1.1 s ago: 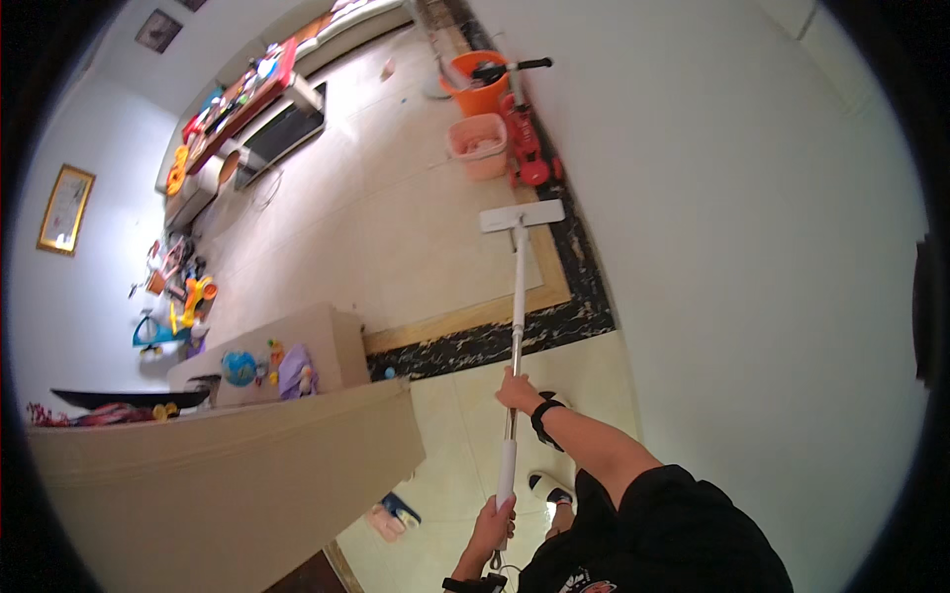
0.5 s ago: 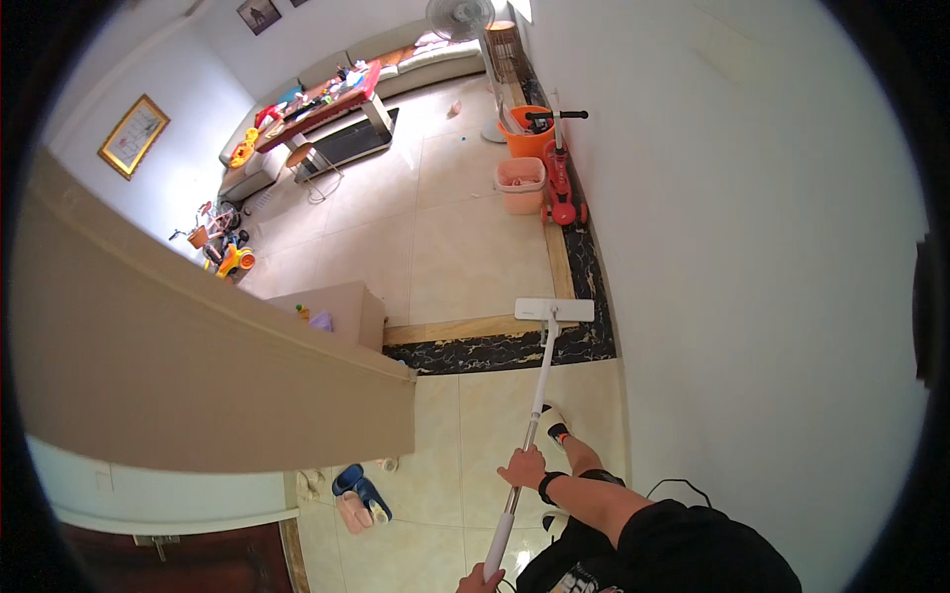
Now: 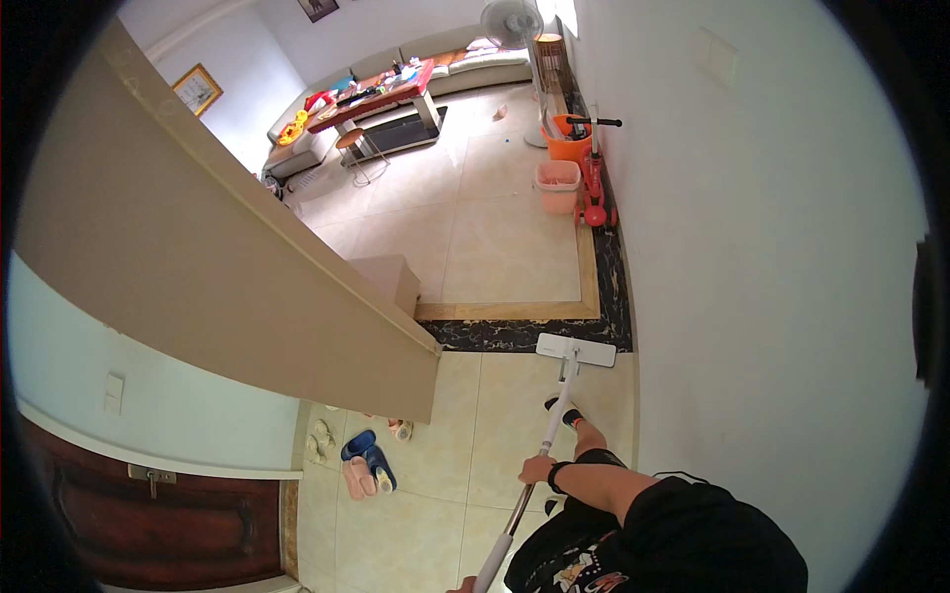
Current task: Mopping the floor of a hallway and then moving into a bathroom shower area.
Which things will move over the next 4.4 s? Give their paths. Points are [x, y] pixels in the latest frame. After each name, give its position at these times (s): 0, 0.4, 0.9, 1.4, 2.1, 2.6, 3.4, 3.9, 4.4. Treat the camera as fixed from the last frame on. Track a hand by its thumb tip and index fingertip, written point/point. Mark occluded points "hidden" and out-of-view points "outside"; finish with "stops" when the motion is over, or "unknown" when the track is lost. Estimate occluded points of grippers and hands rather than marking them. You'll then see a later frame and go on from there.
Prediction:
white flat mop with long handle: [546, 445] [563, 390] [571, 294] [552, 307] [510, 487] [489, 353] [510, 317] [488, 428] [455, 444]
left hand: outside/[478, 583] [516, 547]/[508, 529] [566, 407]/[561, 404] [571, 427]/[571, 422] outside [455, 490]/[445, 483] [504, 382]/[512, 368] [478, 591]/[482, 582] outside/[425, 579]
right hand: [523, 475]/[536, 477] [544, 430]/[550, 430] [568, 333]/[573, 327] [560, 344]/[564, 343] [523, 517]/[530, 518] [487, 398]/[487, 385] [512, 317]/[520, 300] [490, 471]/[497, 462] [458, 466]/[471, 454]

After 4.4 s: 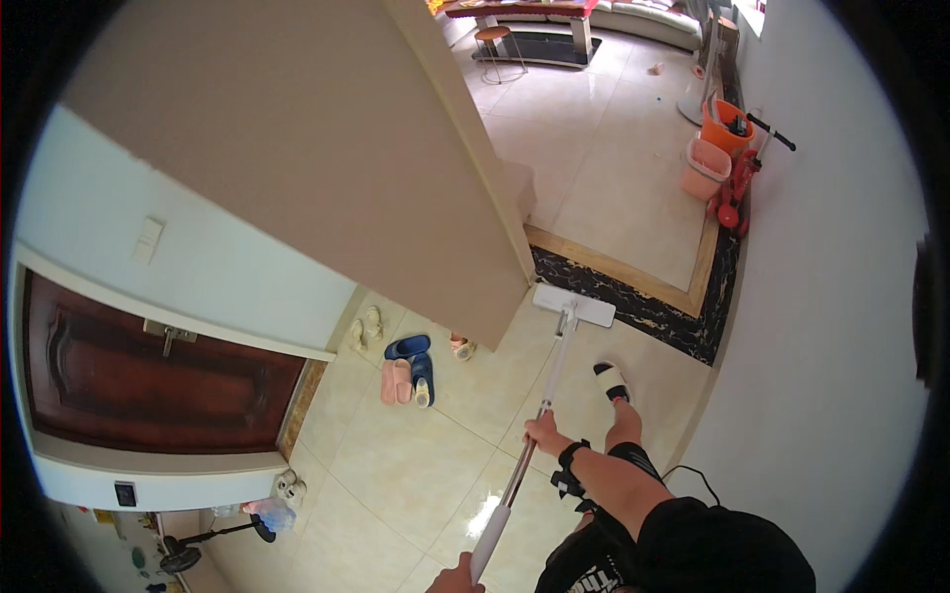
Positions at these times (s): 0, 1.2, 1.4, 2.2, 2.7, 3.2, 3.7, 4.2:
white flat mop with long handle: [545, 408] [648, 218] [653, 256] [658, 293] [613, 309] [525, 393] [566, 285] [636, 206]
left hand: [477, 582]/[470, 557] [547, 191]/[548, 189] [516, 217]/[520, 227] [537, 388]/[534, 389] [514, 475]/[528, 468] [428, 566]/[438, 557] [489, 427]/[482, 403] [545, 205]/[533, 192]
right hand: [526, 424]/[541, 415] [610, 244]/[611, 246] [607, 271]/[604, 276] [630, 316]/[648, 316] [593, 342]/[597, 331] [510, 431]/[510, 418] [541, 308]/[545, 311] [602, 222]/[599, 229]

